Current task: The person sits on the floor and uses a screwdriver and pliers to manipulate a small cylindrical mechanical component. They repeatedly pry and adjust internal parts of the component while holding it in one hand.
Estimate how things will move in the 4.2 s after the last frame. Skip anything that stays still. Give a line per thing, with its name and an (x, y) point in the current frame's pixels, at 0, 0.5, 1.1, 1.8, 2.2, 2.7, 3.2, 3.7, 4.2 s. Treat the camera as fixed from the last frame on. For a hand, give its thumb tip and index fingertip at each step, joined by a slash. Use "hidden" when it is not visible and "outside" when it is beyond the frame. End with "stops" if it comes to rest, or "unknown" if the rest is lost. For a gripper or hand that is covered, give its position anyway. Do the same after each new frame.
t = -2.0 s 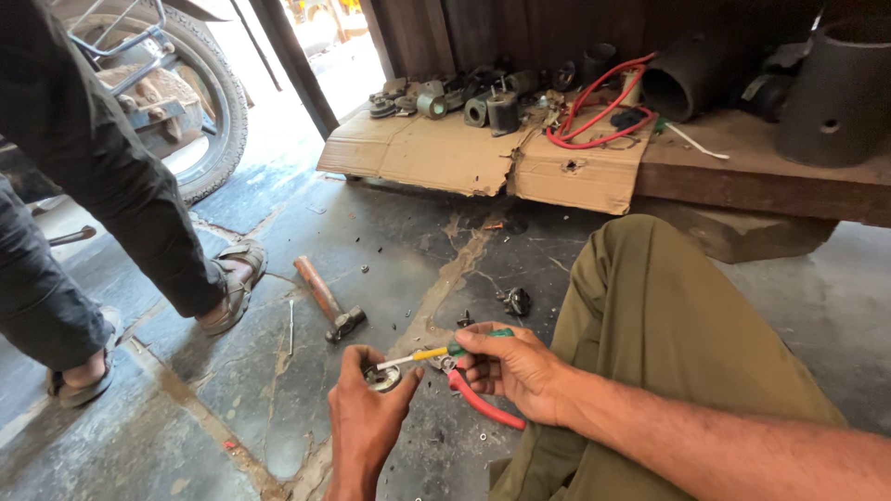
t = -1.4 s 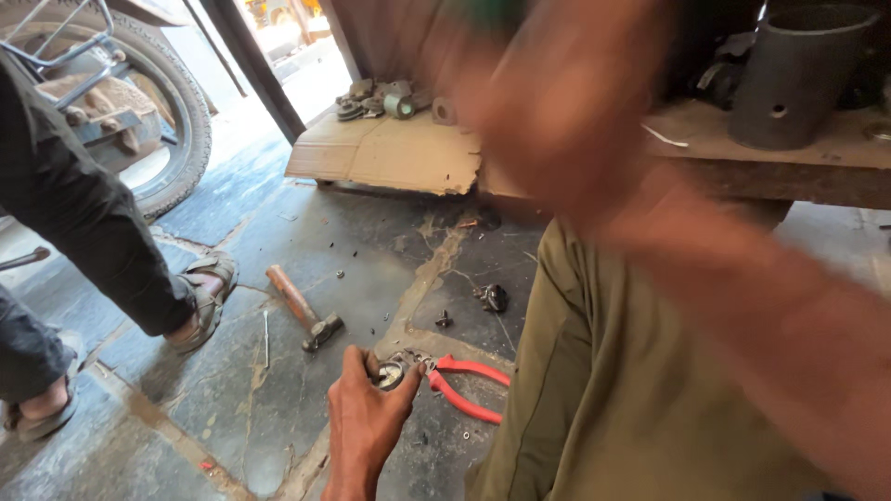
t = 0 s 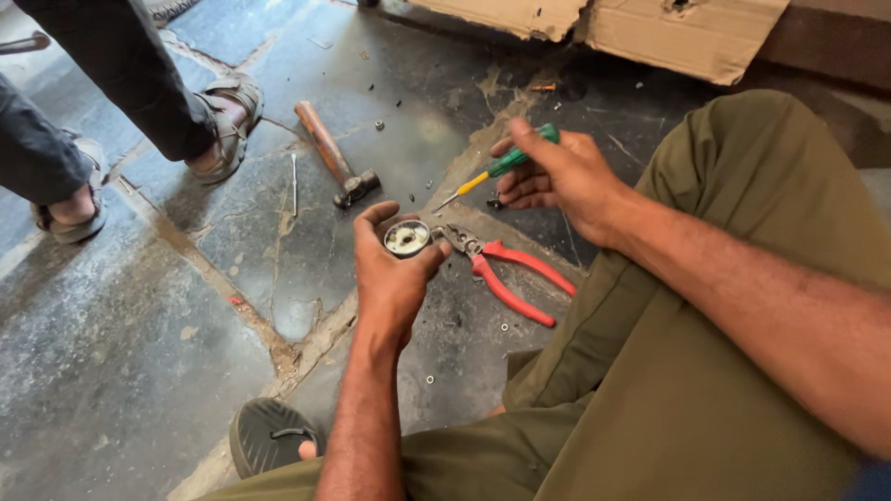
green-handled screwdriver with yellow sleeve: (494, 168) (474, 201) (484, 171) (475, 217) (462, 244) (433, 242) (432, 254) (434, 250) (438, 257)
red-handled pliers: (501, 267) (501, 267) (501, 267) (501, 267) (501, 267) (503, 269) (491, 245) (508, 226) (550, 178)
small cylindrical metal component: (406, 239) (420, 246) (420, 235) (430, 277) (433, 278) (430, 272) (435, 283) (436, 284) (439, 291)
left hand: (445, 249)/(395, 207) (455, 260)/(392, 197) (456, 245)/(377, 189) (457, 306)/(422, 230) (463, 293)/(434, 230) (446, 262)/(435, 239) (445, 270)/(435, 251) stops
right hand: (525, 124)/(503, 157) (480, 180)/(473, 185) (516, 127)/(491, 162) (467, 184)/(482, 211) (443, 219)/(470, 241) (476, 262)/(470, 208) (476, 263)/(498, 247) (488, 220)/(463, 164) (478, 180)/(468, 132)

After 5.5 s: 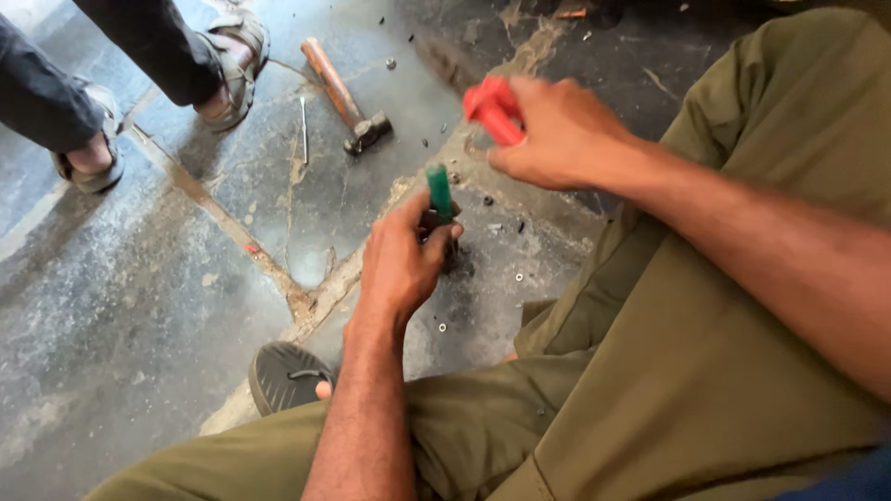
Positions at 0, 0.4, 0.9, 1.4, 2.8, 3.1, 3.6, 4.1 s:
green-handled screwdriver with yellow sleeve: (443, 209) (471, 185) (506, 126) (440, 198) (430, 188) (486, 169) (508, 134) (527, 141)
red-handled pliers: (487, 104) (515, 210) stops
small cylindrical metal component: (444, 242) (443, 225) (439, 239) (380, 197) (390, 193) (406, 185) (406, 199) (394, 203)
left hand: (454, 227)/(444, 205) (470, 227)/(457, 190) (458, 263)/(438, 217) (420, 192)/(356, 186) (435, 192)/(377, 175) (445, 201)/(413, 171) (453, 182)/(405, 176) (431, 167)/(397, 182)
right hand: (499, 163)/(510, 123) (469, 209)/(461, 173) (524, 65)/(515, 107) (434, 220)/(427, 185) (471, 235)/(428, 197) (551, 204)/(485, 176) (533, 144)/(508, 132) (540, 141)/(518, 138)

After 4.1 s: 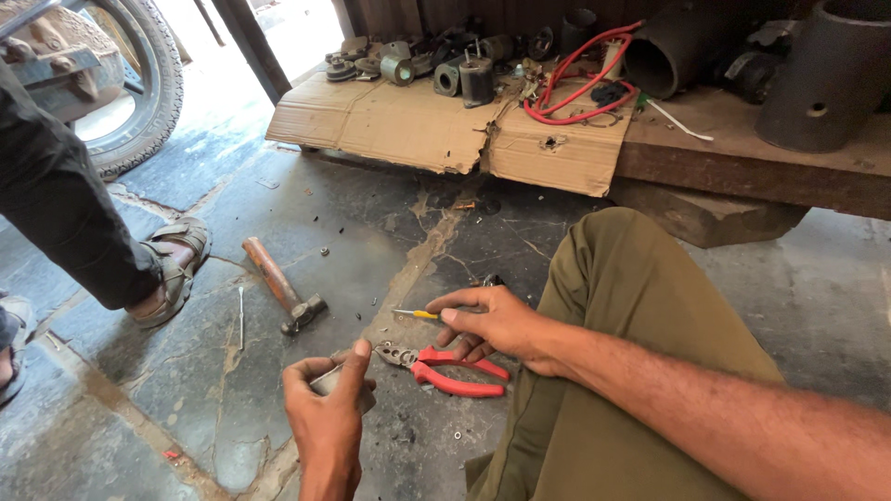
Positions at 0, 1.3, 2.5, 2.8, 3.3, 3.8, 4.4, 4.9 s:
green-handled screwdriver with yellow sleeve: (439, 316) (442, 318) (277, 421) (295, 404) (317, 392) (320, 398) (382, 299) (436, 315)
small cylindrical metal component: (331, 381) (385, 378) (238, 380) (260, 367) (279, 368) (280, 370) (315, 361) (382, 396)
left hand: (362, 347)/(333, 362) (372, 350)/(361, 344) (295, 351)/(234, 354) (304, 355)/(249, 348) (330, 359)/(284, 343) (328, 363)/(285, 342) (357, 349)/(338, 338) (409, 403)/(382, 391)
right hand: (447, 315)/(432, 313) (451, 324)/(432, 315) (295, 442)/(256, 398) (322, 425)/(277, 389) (331, 409)/(298, 391) (326, 422)/(299, 393) (386, 320)/(392, 288) (437, 317)/(433, 290)

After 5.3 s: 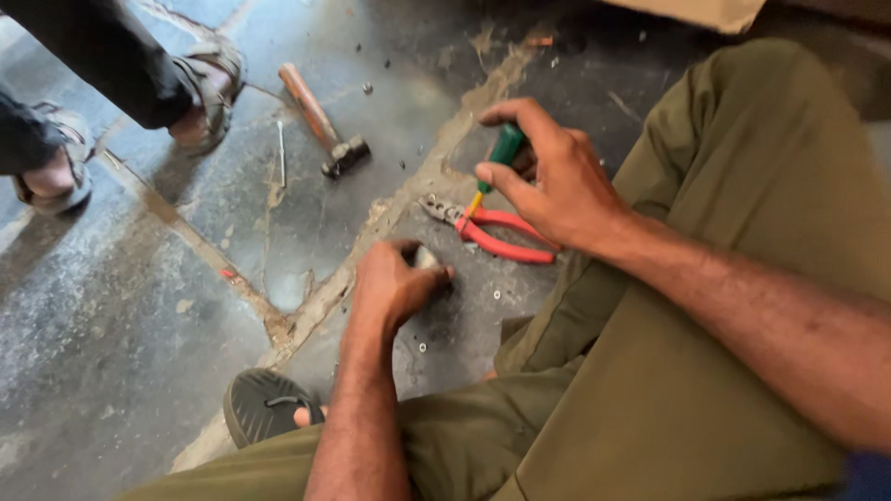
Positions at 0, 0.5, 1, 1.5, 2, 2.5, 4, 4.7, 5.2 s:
green-handled screwdriver with yellow sleeve: (486, 184) (470, 195) (463, 194) (441, 224) (410, 218) (422, 218) (415, 223) (441, 227) (481, 138)
red-handled pliers: (486, 228) (486, 228) (479, 227) (472, 225) (464, 223) hidden (486, 90) (458, 280) (458, 280)
left hand: (448, 270)/(416, 245) (438, 262)/(418, 227) (432, 266)/(425, 224) (445, 248)/(427, 216) (428, 236)/(428, 231) (436, 235)/(436, 233) (433, 237)/(428, 232) (441, 247)/(436, 226) (433, 267)/(405, 227)
right hand: (481, 173)/(489, 123) (464, 173)/(450, 137) (459, 176)/(437, 142) (434, 209)/(397, 165) (472, 265)/(469, 206) (477, 132)/(479, 107) (447, 158)/(462, 90) (442, 252)/(436, 197) (461, 153)/(475, 158)

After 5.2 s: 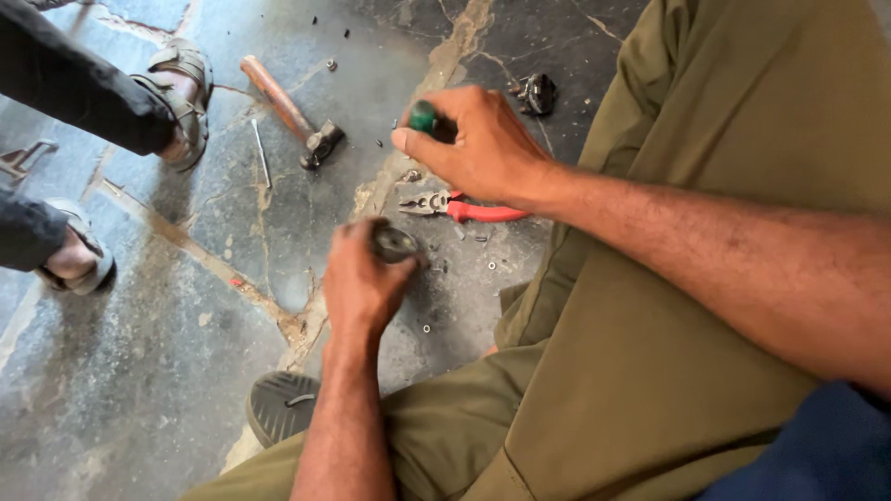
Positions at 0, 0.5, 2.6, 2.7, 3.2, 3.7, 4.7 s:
green-handled screwdriver with yellow sleeve: (420, 122) (405, 224) (315, 207) (298, 193) (300, 208) (302, 224) (352, 201)
small cylindrical metal component: (394, 244) (352, 238) (350, 225) (341, 226) (325, 230) (306, 220) (401, 247)
left hand: (416, 257)/(381, 224) (389, 226)/(325, 235) (380, 228)/(310, 214) (376, 229)/(307, 215) (361, 218)/(287, 217) (343, 204)/(278, 215) (433, 275)/(404, 237)
right hand: (401, 144)/(422, 143) (391, 231)/(388, 213) (274, 197)/(318, 159) (290, 185)/(333, 154) (276, 203)/(300, 177) (304, 243)/(301, 214) (359, 225)/(356, 187)

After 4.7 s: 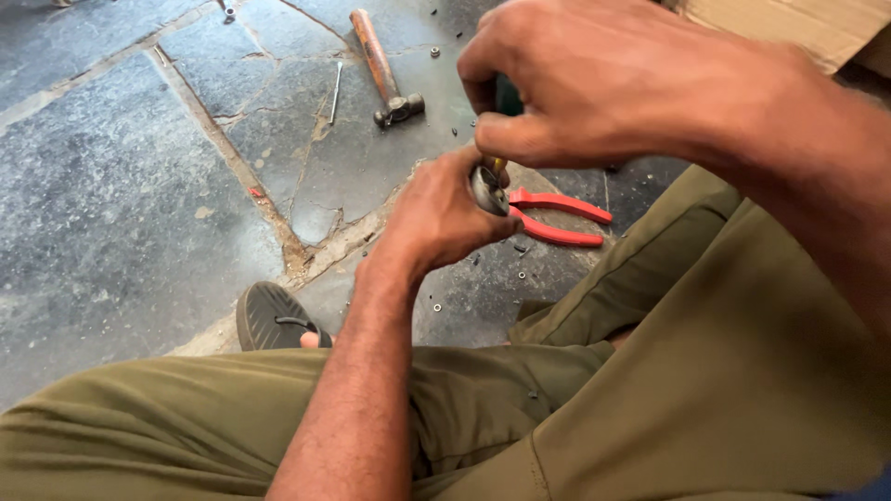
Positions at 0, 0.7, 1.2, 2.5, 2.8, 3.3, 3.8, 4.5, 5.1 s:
green-handled screwdriver with yellow sleeve: (505, 111) (527, 128) (491, 160) (534, 157) (555, 172) (558, 197) (559, 202) (536, 199) (539, 201)
small cylindrical metal component: (487, 191) (418, 143) (409, 143) (467, 153) (474, 152) (488, 183) (484, 184) (474, 185) (491, 180)
left hand: (509, 227)/(490, 183) (468, 147)/(414, 119) (448, 137)/(401, 114) (499, 165)/(473, 141) (499, 174)/(483, 145) (505, 203)/(493, 167) (494, 206)/(484, 175) (494, 209)/(478, 179) (526, 195)/(496, 168)
right hand: (507, 135)/(508, 103) (542, 131)/(529, 97) (500, 187)/(492, 145) (534, 167)/(531, 170) (555, 185)/(542, 165) (558, 201)/(558, 216) (547, 209)/(536, 189) (547, 230)/(541, 194) (543, 202)/(519, 193)

